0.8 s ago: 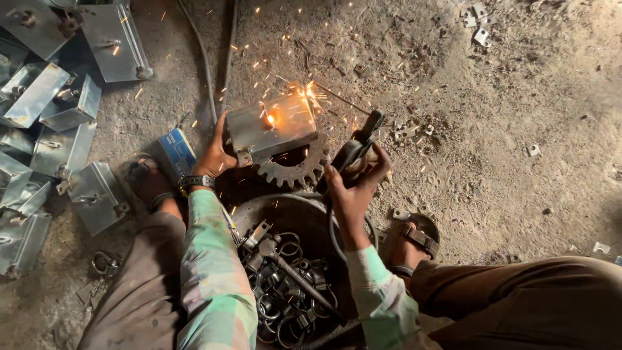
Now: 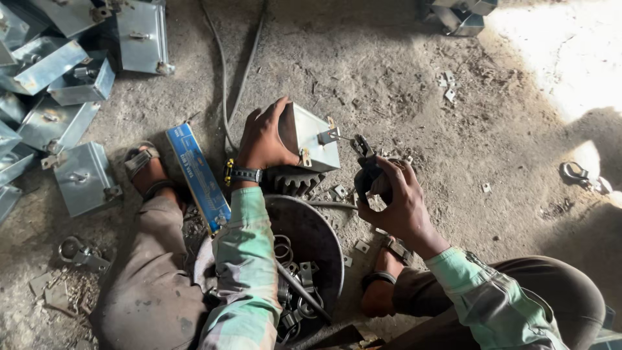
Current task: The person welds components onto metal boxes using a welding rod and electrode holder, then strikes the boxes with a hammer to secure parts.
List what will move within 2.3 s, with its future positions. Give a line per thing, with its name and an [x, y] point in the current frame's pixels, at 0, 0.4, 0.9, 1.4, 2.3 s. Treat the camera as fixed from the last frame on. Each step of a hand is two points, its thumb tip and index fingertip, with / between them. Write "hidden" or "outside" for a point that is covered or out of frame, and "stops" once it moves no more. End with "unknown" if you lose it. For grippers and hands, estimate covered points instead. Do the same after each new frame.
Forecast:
black electrode holder with welding rod: [369, 172] [363, 173] [358, 171] [356, 169] [357, 164]
right hand: [361, 202]/[378, 155] [358, 199]/[368, 153] [354, 201]/[352, 155] [349, 200]/[343, 150] [347, 188]/[357, 145]

